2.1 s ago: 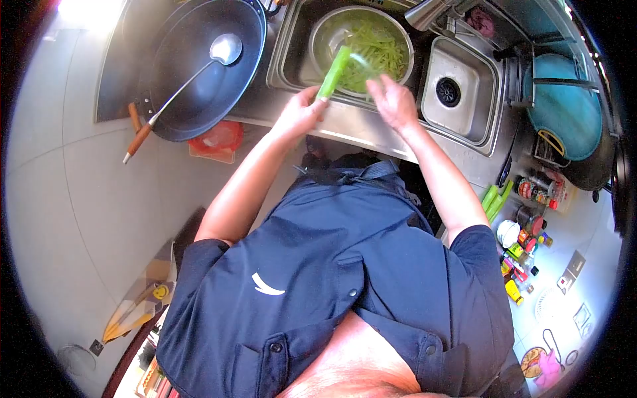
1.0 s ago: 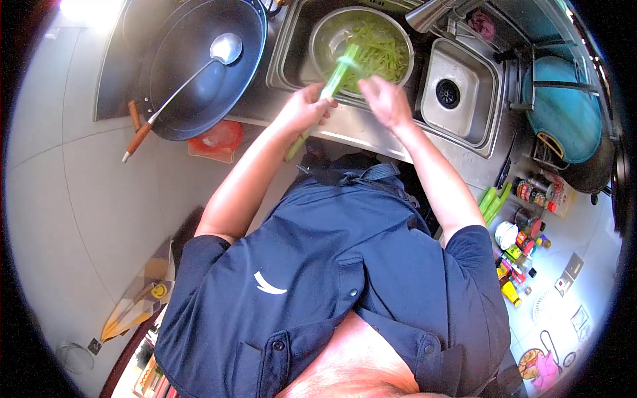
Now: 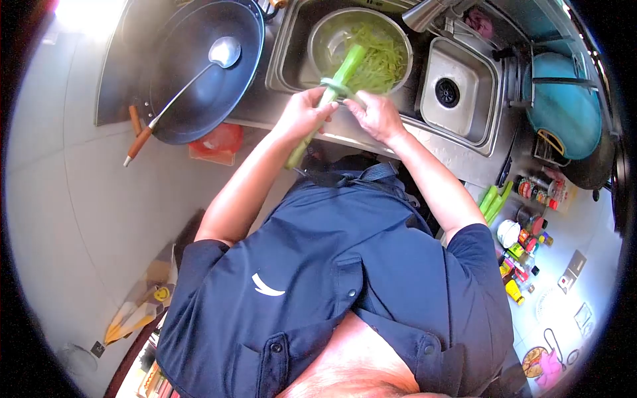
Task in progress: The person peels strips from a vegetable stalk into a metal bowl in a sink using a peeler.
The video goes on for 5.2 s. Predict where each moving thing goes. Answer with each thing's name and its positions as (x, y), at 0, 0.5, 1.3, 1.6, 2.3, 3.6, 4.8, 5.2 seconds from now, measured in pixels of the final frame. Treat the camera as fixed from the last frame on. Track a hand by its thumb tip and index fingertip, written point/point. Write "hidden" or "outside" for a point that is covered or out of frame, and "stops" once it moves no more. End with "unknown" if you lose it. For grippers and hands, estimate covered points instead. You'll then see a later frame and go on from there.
long green vegetable stalk: (327, 99) (325, 103) (314, 100) (307, 105) (284, 123) (279, 138) stops
pale green peeler: (344, 93) (356, 74) (368, 82) (353, 100) (359, 67) (368, 73) (363, 82) (371, 51)
left hand: (338, 107)/(338, 97) (333, 109)/(332, 97) (322, 107)/(315, 91) (314, 112)/(309, 97) (291, 131)/(284, 116) (283, 149)/(277, 135) (286, 151)/(280, 137) (287, 153)/(281, 140)
right hand: (346, 102)/(356, 99) (356, 87)/(367, 90) (361, 100)/(372, 92) (357, 116)/(361, 103) (363, 83)/(367, 68) (373, 84)/(368, 74) (368, 94)/(364, 83) (368, 57)/(371, 50)

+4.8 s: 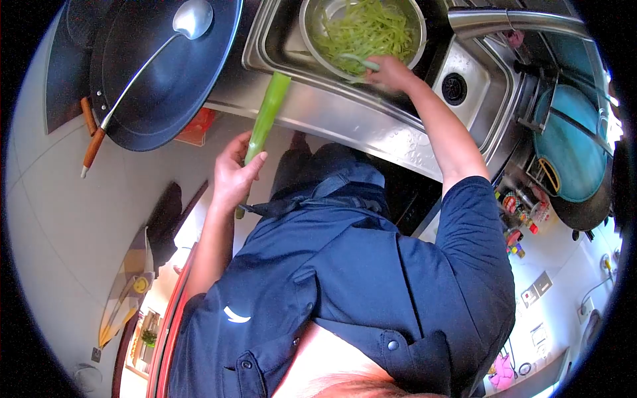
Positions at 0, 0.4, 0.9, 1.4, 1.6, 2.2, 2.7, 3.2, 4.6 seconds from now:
long green vegetable stalk: (259, 137) (259, 140) (267, 128) (315, 125) (324, 132) (328, 137) (323, 133) (326, 120) (332, 73)
pale green peeler: (362, 63) (379, 27) (368, 38) (420, 76) (431, 86) (367, 107) (427, 51) (371, 86) (397, 82)
left hand: (263, 154)/(256, 133) (264, 156)/(257, 136) (275, 135)/(271, 115) (316, 119)/(334, 111) (327, 121)/(351, 118) (335, 115)/(354, 114) (333, 130)/(341, 102) (345, 115)/(348, 98) (342, 81)/(338, 57)
right hand: (366, 78)/(363, 62) (373, 34)/(379, 26) (359, 49)/(368, 46) (404, 88)/(395, 88) (411, 97)/(405, 94) (364, 127)/(372, 114) (417, 55)/(421, 55) (362, 105)/(370, 100) (362, 98)/(365, 89)

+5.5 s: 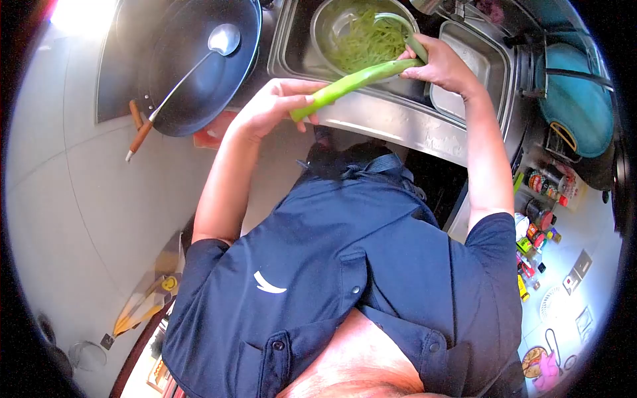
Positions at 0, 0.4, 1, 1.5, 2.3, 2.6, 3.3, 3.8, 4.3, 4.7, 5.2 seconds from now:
long green vegetable stalk: (352, 83) (342, 75) (351, 61) (346, 71) (346, 73) (330, 72) (343, 66) (338, 76) (342, 70) (338, 79) (345, 78)
pale green peeler: (409, 37) (396, 33) (344, 79) (407, 15) (403, 29) (403, 28) (344, 82) (407, 26) (345, 75) (413, 29) (381, 36)
left hand: (312, 96)/(326, 83) (334, 91)/(343, 94) (344, 94)/(347, 95) (331, 103)/(339, 97) (339, 87)/(346, 85) (326, 85)/(334, 79) (343, 97)/(346, 78) (333, 109)/(337, 82) (339, 97)/(343, 73) (329, 116)/(336, 84) (338, 91)/(350, 81)
right hand: (406, 74)/(413, 57) (382, 50)/(391, 48) (352, 90)/(360, 89) (399, 23)/(400, 33) (375, 41)/(384, 42) (389, 38)/(395, 38) (349, 93)/(358, 91) (404, 30)/(407, 44) (349, 87)/(358, 84) (410, 33)/(415, 44) (376, 46)/(367, 63)

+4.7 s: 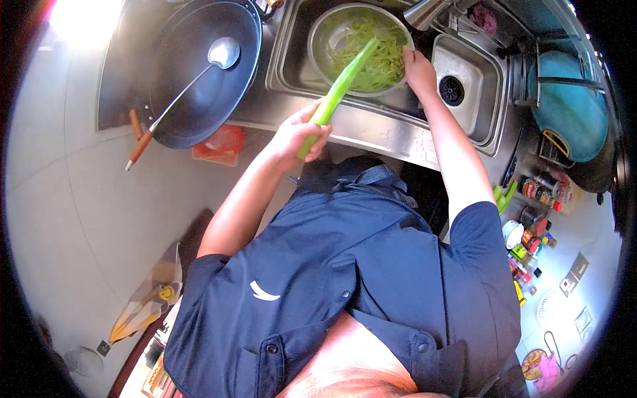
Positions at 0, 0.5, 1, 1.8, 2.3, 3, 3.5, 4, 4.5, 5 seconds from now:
pale green peeler: (407, 44) (376, 53) (348, 93) (369, 60) (340, 109) (353, 85) (376, 55) (379, 53) (384, 32) (378, 31)
left hand: (326, 131)/(333, 100) (334, 107)/(346, 97) (339, 108)/(345, 86) (334, 119)/(338, 88) (334, 123)/(344, 92) (337, 116)/(344, 100) (335, 132)/(347, 100) (330, 116)/(341, 98) (320, 123)/(333, 106) (320, 120)/(336, 101)
right hand: (404, 48)/(409, 58) (371, 63)/(362, 79) (354, 105)/(359, 107) (371, 75)/(372, 81) (345, 122)/(354, 120) (359, 98)/(362, 101) (379, 66)/(382, 80) (378, 60)/(392, 62) (390, 40)/(390, 34) (388, 37)/(383, 30)

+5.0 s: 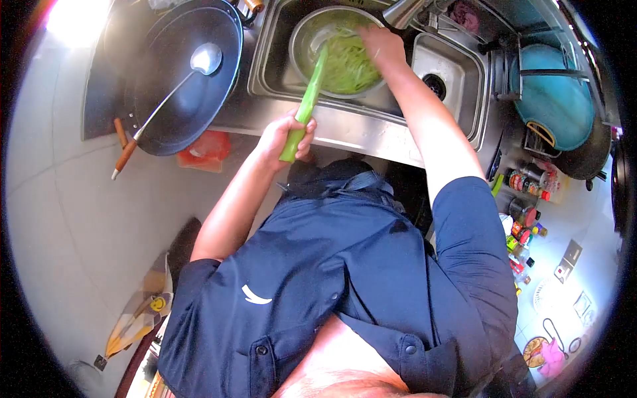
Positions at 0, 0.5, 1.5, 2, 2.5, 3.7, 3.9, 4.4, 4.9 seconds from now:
long green vegetable stalk: (309, 101) (307, 105) (311, 98) (313, 108) (309, 99) (308, 109) (314, 108) (324, 102) (305, 98)
pale green peeler: (358, 32) (348, 49) (321, 95) (349, 59) (318, 94) (337, 66) (376, 46) (367, 46) (366, 47)
left hand: (302, 122)/(318, 103) (300, 125)/(316, 108) (309, 115)/(321, 93) (310, 130)/(321, 97) (310, 121)/(317, 95) (308, 136)/(311, 96) (306, 145)/(311, 107) (323, 123)/(322, 103) (305, 105)/(314, 94)
right hand: (368, 37)/(363, 31) (376, 48)/(376, 49) (328, 109)/(332, 107) (352, 69)/(357, 74) (327, 105)/(332, 100) (345, 76)/(349, 82) (376, 52)/(383, 56) (346, 58)/(348, 61) (358, 60)/(367, 58)

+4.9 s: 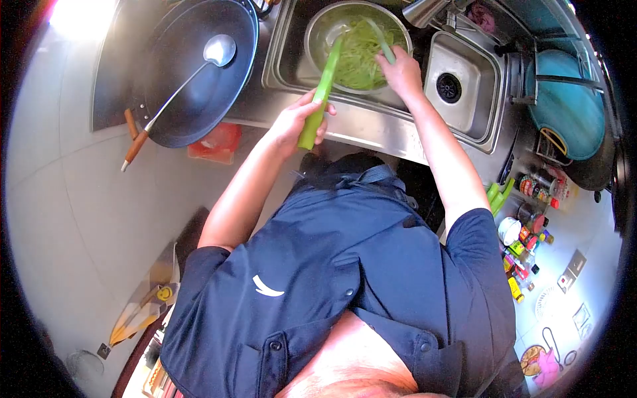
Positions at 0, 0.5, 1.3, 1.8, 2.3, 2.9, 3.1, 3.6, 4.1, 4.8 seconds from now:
pale green peeler: (383, 44) (382, 51) (369, 53) (340, 74) (398, 41) (380, 39) (337, 75) (386, 38) (335, 82) (382, 30)
left hand: (322, 101)/(330, 90) (325, 101)/(332, 77) (333, 118)/(334, 84) (332, 115)/(330, 81) (326, 131)/(330, 92) (331, 100)/(341, 88) (324, 92)/(333, 86) (316, 108)/(328, 95) (325, 103)/(328, 83) (304, 106)/(318, 108)
right hand: (376, 56)/(384, 54) (381, 60)/(388, 51) (371, 65)/(375, 71) (349, 91)/(354, 88) (393, 46)/(400, 56) (368, 50)/(374, 53) (347, 93)/(353, 87) (380, 46)/(390, 52) (342, 94)/(346, 89) (383, 44)/(382, 38)

